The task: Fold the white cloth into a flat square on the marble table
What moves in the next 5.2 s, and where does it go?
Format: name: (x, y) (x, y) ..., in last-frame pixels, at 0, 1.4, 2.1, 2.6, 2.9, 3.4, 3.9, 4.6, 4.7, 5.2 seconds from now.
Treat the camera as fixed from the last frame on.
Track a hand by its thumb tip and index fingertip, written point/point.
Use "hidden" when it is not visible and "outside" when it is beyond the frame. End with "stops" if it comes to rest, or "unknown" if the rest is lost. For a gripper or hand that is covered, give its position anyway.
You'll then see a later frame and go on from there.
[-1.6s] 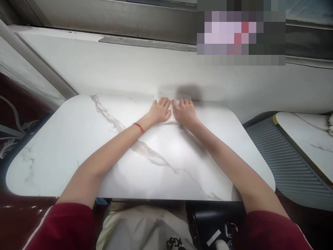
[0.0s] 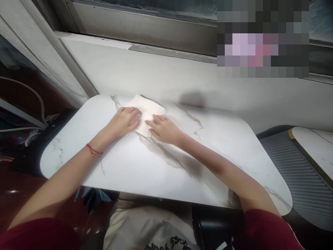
folded white cloth: (146, 117) (114, 123) (138, 107) (139, 126) (148, 158) (164, 132) (172, 113) (175, 114) (178, 119) (217, 181)
left hand: (139, 119)/(142, 116) (117, 109)/(114, 113) (133, 114)/(133, 104) (136, 120)/(136, 120) (142, 148)/(140, 146) (155, 126)/(157, 126) (171, 105)/(171, 104) (176, 109)/(172, 105) (179, 114)/(175, 107) (219, 180)/(212, 158)
right hand: (150, 129)/(147, 123) (122, 131)/(120, 127) (144, 114)/(142, 110) (145, 131)/(146, 128) (153, 167)/(148, 167) (172, 135)/(166, 130) (183, 109)/(177, 105) (182, 117)/(178, 111) (184, 123)/(180, 115) (223, 173)/(221, 159)

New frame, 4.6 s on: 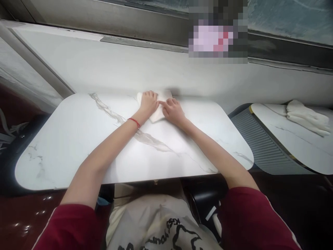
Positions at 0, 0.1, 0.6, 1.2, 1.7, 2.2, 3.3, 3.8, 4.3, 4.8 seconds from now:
folded white cloth: (158, 106) (161, 110) (200, 157) (207, 156) (206, 122) (209, 108) (208, 113) (205, 137) (174, 131) (164, 111)
left hand: (158, 101)/(154, 97) (162, 105)/(157, 100) (202, 155)/(194, 139) (209, 165)/(209, 149) (206, 128)/(204, 115) (208, 111)/(205, 102) (207, 117)/(205, 107) (205, 145)/(203, 133) (179, 130)/(177, 127) (161, 112)/(161, 107)
right hand: (165, 108)/(160, 103) (167, 113)/(163, 106) (204, 148)/(202, 138) (208, 152)/(204, 136) (205, 118)/(201, 109) (207, 104)/(206, 97) (209, 110)/(206, 102) (212, 137)/(207, 124) (182, 129)/(182, 120) (165, 111)/(165, 100)

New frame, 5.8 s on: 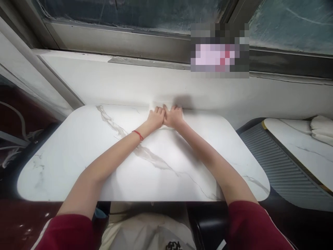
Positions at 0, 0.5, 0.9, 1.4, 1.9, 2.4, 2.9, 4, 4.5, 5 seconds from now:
folded white cloth: (165, 114) (151, 133) (126, 166) (118, 137) (117, 118) (89, 135) (77, 152) (122, 158) (141, 155) (153, 132)
left hand: (163, 117)/(163, 112) (145, 133)/(149, 128) (128, 147)/(124, 146) (119, 124)/(117, 123) (113, 121)/(117, 116) (89, 123)/(84, 126) unknown
right hand: (164, 116)/(166, 104) (150, 136)/(153, 120) (122, 200)/(123, 162) (127, 149)/(121, 139) (122, 127)/(117, 121) (92, 146)/(87, 138) (79, 160)/(76, 151) (136, 158)/(134, 155) (156, 159)/(153, 159) (157, 134)/(154, 121)

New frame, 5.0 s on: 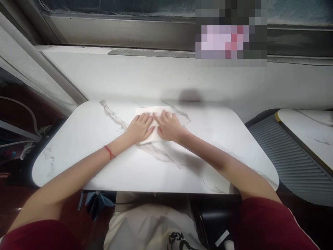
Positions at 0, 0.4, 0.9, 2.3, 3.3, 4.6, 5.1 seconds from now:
folded white cloth: (155, 126) (159, 116) (162, 111) (173, 139) (193, 138) (201, 115) (203, 117)
left hand: (154, 127)/(153, 120) (159, 118)/(157, 110) (161, 112)/(161, 104) (178, 134)/(173, 126) (199, 135)/(197, 124) (205, 115)/(201, 106) (207, 121)/(203, 110)
right hand: (159, 127)/(156, 114) (165, 117)/(163, 105) (166, 112)/(165, 100) (183, 139)/(179, 126) (202, 135)/(198, 122) (210, 112)/(205, 105) (212, 117)/(208, 109)

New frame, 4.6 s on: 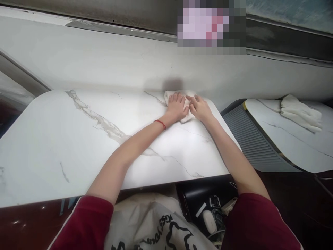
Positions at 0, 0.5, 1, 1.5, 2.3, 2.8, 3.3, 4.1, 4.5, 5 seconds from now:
folded white cloth: (183, 106) (185, 108) (193, 121) (217, 150) (191, 109) (178, 104) (176, 114) (149, 145) (133, 113) (121, 100)
left hand: (186, 106)/(183, 97) (188, 112)/(184, 101) (195, 124)/(195, 112) (217, 161)/(222, 145) (189, 118)/(190, 106) (180, 110)/(181, 99) (176, 121)/(177, 111) (150, 146)/(144, 133) (130, 113)/(129, 107) (117, 101)/(120, 95)
right hand: (191, 104)/(187, 96) (192, 108)/(189, 101) (201, 120)/(199, 114) (226, 151)/(222, 139) (196, 107)/(191, 102) (187, 102)/(184, 95) (184, 111)/(182, 111) (154, 152)/(157, 148) (143, 124)/(137, 114) (131, 108)/(125, 100)

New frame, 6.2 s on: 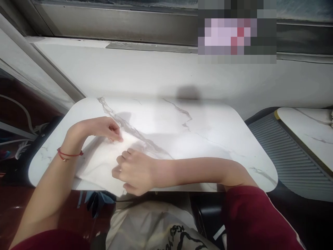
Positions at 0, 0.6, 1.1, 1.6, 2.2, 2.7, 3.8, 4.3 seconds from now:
folded white cloth: (113, 162) (115, 110) (96, 117) (86, 152) (132, 113) (131, 118) (140, 116) (148, 103)
left hand: (121, 140)/(111, 141) (114, 113)/(117, 109) (91, 108)/(86, 108) (99, 133)/(88, 134) (126, 115)/(128, 112) (127, 116)/(127, 110) (138, 120)/(137, 114) (147, 102)/(146, 100)
right hand: (124, 182)/(122, 173) (122, 121)/(117, 118) (100, 128)/(92, 126) (93, 155)/(81, 159) (138, 121)/(130, 117) (133, 127)/(129, 122) (144, 124)/(142, 113) (154, 109)/(154, 105)

